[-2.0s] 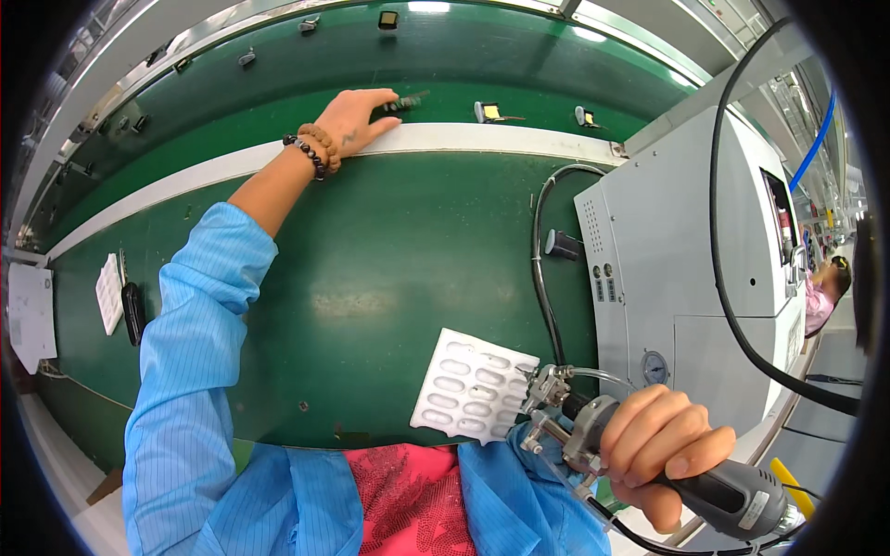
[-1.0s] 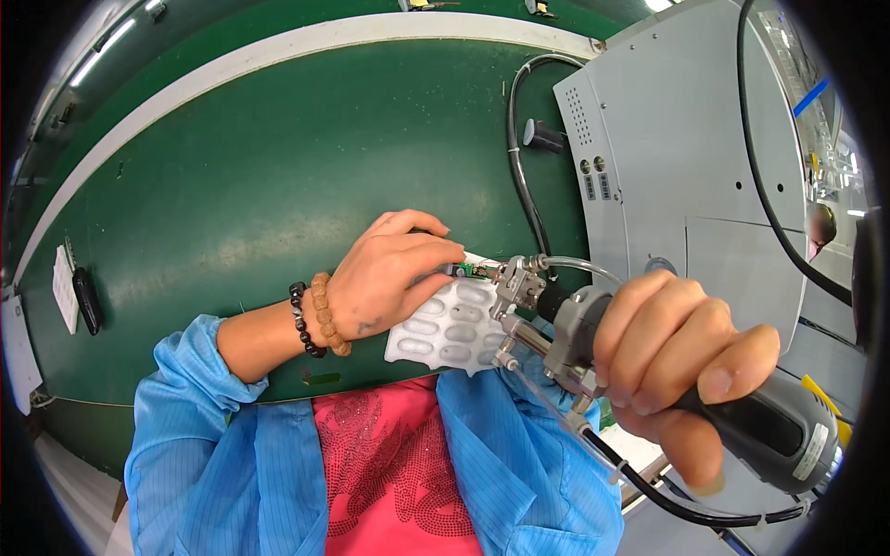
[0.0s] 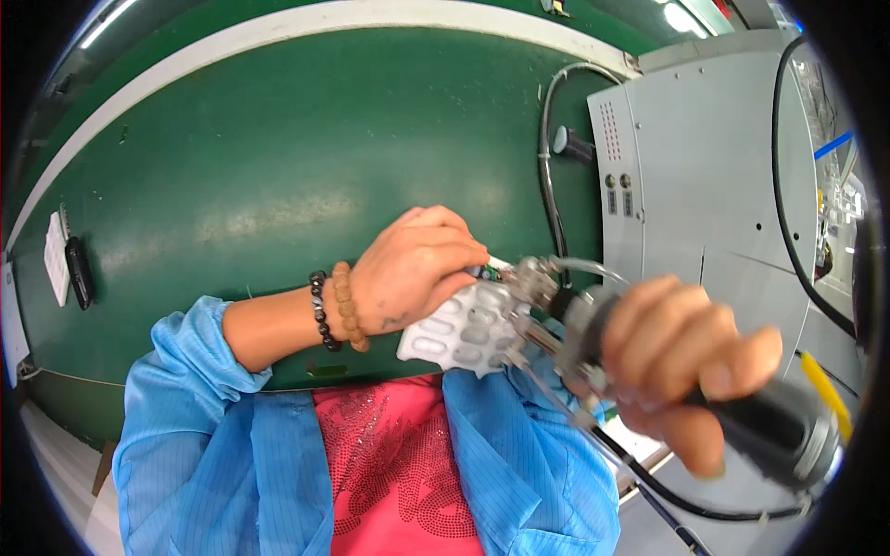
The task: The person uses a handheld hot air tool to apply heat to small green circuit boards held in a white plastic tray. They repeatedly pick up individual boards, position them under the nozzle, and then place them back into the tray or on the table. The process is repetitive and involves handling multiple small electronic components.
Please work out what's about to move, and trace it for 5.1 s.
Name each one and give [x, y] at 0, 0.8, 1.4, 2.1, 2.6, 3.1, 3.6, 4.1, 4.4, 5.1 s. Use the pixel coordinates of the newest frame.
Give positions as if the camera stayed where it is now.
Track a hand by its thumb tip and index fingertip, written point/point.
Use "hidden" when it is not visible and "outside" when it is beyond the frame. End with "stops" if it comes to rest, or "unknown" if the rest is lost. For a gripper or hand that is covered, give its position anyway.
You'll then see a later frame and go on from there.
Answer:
gray handheld power tool with metal nozzle: [662, 361] [694, 413] [687, 402] [662, 371] [651, 362] [652, 349] [693, 415] [704, 401] [708, 400] [695, 396]
small green circuit board: [483, 272] outside stops
small green circuit board: outside outside [497, 179] [488, 271] [485, 271] [482, 270] [481, 262] outside stops
small green circuit board: [555, 6] [555, 6] [555, 6] [555, 6] [555, 6] [555, 6] [555, 6] [555, 6] outside [496, 263]
left hand: [461, 281]/[480, 256] outside [447, 179]/[456, 148] [463, 278]/[475, 251] [464, 280]/[476, 255] [466, 280]/[476, 254] [462, 268]/[466, 238] outside outside [459, 271]/[483, 252]
right hand: [680, 496]/[719, 392] [695, 508]/[723, 434] [697, 499]/[726, 436] [679, 500]/[716, 398] [673, 494]/[704, 388] [680, 467]/[703, 361] [705, 507]/[733, 440] [700, 484]/[718, 414] [694, 487]/[717, 420] [699, 504]/[732, 422]

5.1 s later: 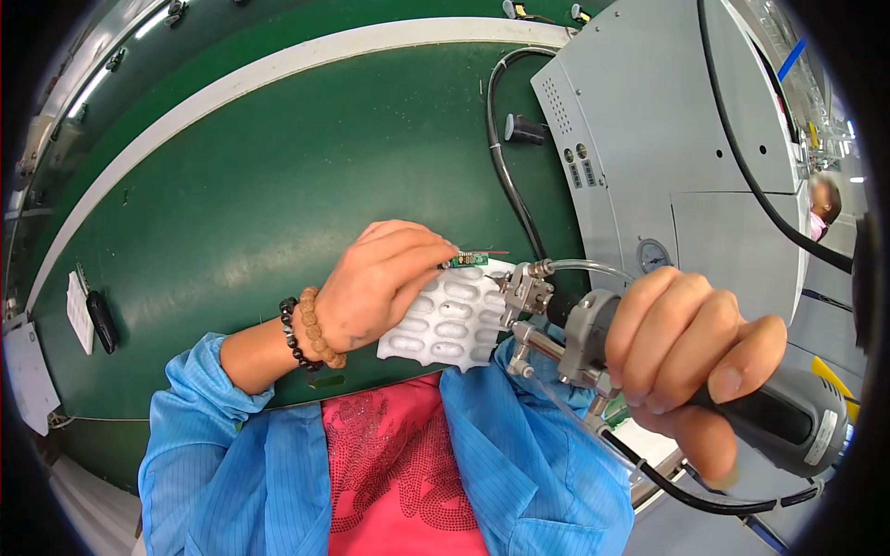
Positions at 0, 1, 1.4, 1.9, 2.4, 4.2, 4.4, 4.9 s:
gray handheld power tool with metal nozzle: [670, 361] [608, 340] [579, 325] [545, 311] [656, 392] [654, 382] [598, 353] [496, 307]
white plastic slotted tray: [444, 314] [444, 314] [444, 314] [444, 314] [411, 292] stops
small green circuit board: [467, 260] [447, 266] [443, 266] [440, 266] [377, 252] hidden hidden hidden
small green circuit board: [515, 10] [515, 10] [515, 10] [515, 10] [515, 10] [388, 238] [417, 261] [398, 262]
left hand: [432, 273]/[450, 250] [433, 281]/[442, 256] [432, 280]/[439, 257] [432, 278]/[442, 256] [376, 271]/[375, 243] [380, 255]/[384, 226] [411, 278]/[415, 246] [411, 280]/[414, 245]
right hand: [696, 499]/[724, 389] [659, 502]/[680, 372] [635, 496]/[651, 344] [572, 469]/[605, 325] [701, 518]/[731, 429] [687, 526]/[719, 417] [634, 534]/[675, 388] [551, 518]/[552, 337]

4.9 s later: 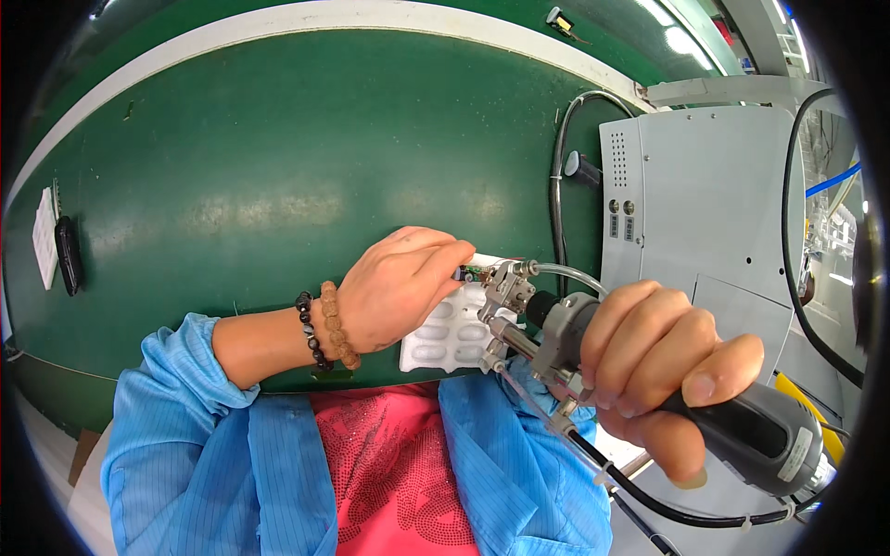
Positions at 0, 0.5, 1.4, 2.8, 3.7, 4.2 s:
gray handheld power tool with metal nozzle: [647, 366] [678, 404] [704, 413] [679, 364] [636, 345] [686, 425]
small green circuit board: [471, 274] [480, 276] outside stops
small green circuit board: [560, 21] [560, 21] [560, 21] [479, 254] [465, 257] [468, 255]
left hand: [452, 286]/[471, 254] [456, 288]/[473, 256] outside [448, 266]/[457, 237] stops
right hand: [667, 505]/[696, 395] [695, 510]/[726, 430] [700, 513]/[730, 447] [697, 503]/[740, 395] [661, 503]/[699, 370] [710, 530]/[738, 462]

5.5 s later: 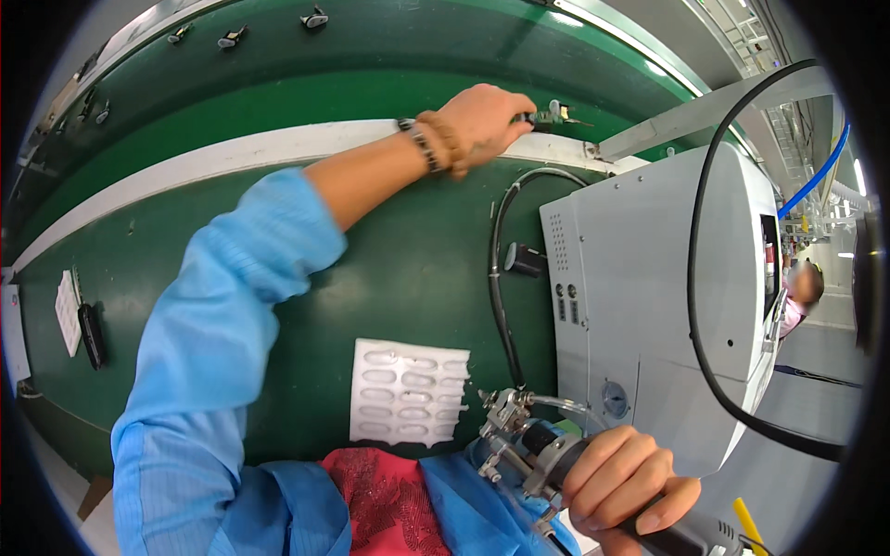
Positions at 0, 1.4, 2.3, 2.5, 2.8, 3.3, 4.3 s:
gray handheld power tool with metal nozzle: [615, 486] [499, 480] [582, 520] [601, 519] [598, 507] [610, 504] [579, 520]
small green circuit board: [537, 118] [369, 397] [363, 404] [362, 421] [327, 315] [108, 118] [108, 118]
small green circuit board: [559, 110] [559, 110] [559, 110] [559, 110] [559, 110] [477, 95] [424, 384]
left hand: [521, 129]/[521, 114] [400, 381]/[407, 361] [399, 380]/[404, 361] [402, 379]/[409, 357] [362, 275]/[363, 247] [467, 107]/[479, 80] [405, 379]/[414, 361]
right hand: outside/[649, 528] outside/[539, 507] outside outside/[648, 546] outside/[639, 528] outside/[632, 528] outside/[620, 547]

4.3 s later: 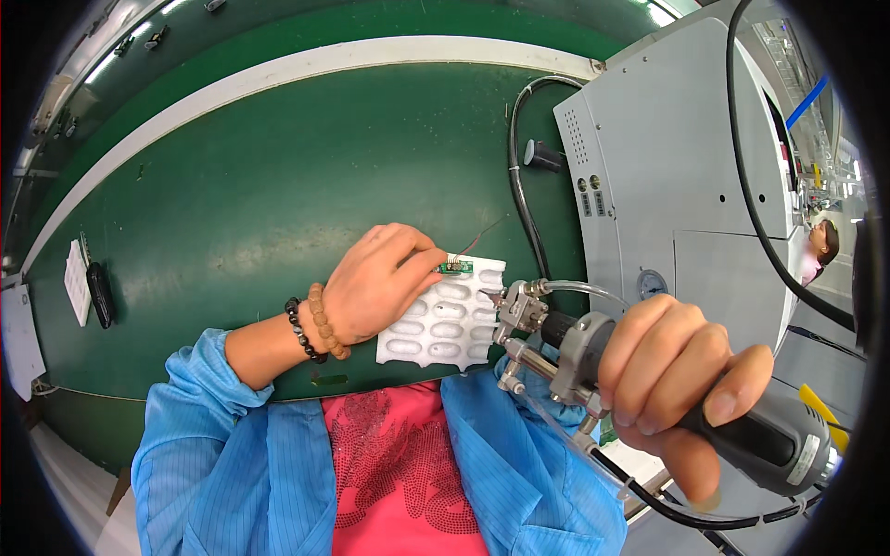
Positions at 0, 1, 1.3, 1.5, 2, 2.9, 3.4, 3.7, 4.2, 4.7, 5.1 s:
gray handheld power tool with metal nozzle: [661, 382] [556, 285] [539, 257] [591, 279] [681, 383] [666, 366] [632, 362] [627, 357] [622, 362] [603, 348] [597, 339]
white plastic slotted tray: [442, 311] [442, 311] [442, 311] [442, 311] [442, 311] [438, 297] stops
small green circuit board: [455, 267] [429, 260] [422, 259] [426, 258] [414, 224] outside outside hidden hidden hidden hidden
left hand: [431, 282]/[441, 257] [434, 288]/[438, 257] [430, 288]/[434, 258] [436, 290]/[439, 261] [423, 252]/[421, 222] [433, 330]/[440, 305] [435, 326]/[435, 305] [435, 325]/[442, 297] [436, 323]/[460, 260] stops
right hand: [683, 515]/[721, 406] [604, 479]/[622, 294] [571, 422]/[598, 254] [643, 443]/[665, 286] [719, 501]/[742, 408] [688, 489]/[706, 388] [638, 482]/[668, 369] [640, 486]/[676, 367] [644, 494]/[685, 378] [628, 494]/[670, 366] [633, 495]/[679, 350]

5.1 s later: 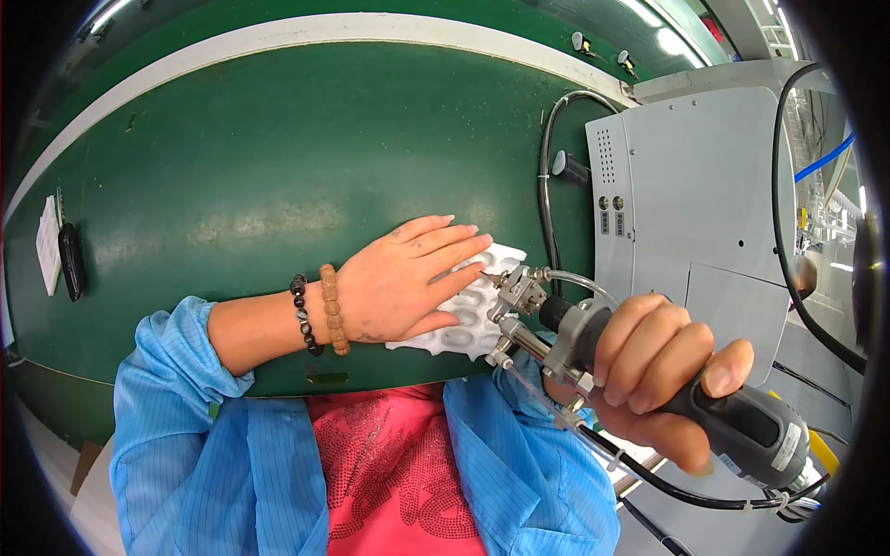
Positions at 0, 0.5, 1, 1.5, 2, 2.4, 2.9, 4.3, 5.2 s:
gray handheld power tool with metal nozzle: [651, 370] [652, 375] [654, 377] [656, 360] [656, 358] [651, 352] [644, 356] [687, 374] [670, 410]
small green circuit board: [581, 43] [581, 43] [581, 43] [581, 43] [581, 43] hidden hidden outside [495, 267]
left hand: [447, 322]/[480, 268] [447, 322]/[479, 271] [449, 323]/[475, 290] [449, 289]/[462, 267] [404, 206]/[411, 197] [419, 248]/[430, 224] [416, 268]/[413, 255] [461, 17]/outside [439, 259]/[456, 237]
right hand: [670, 494]/[715, 386] [682, 501]/[723, 395] [685, 498]/[724, 399] [688, 484]/[730, 383] [697, 480]/[728, 379] [699, 473]/[728, 373] [693, 477]/[719, 383] [693, 467]/[712, 403] [688, 512]/[724, 434]

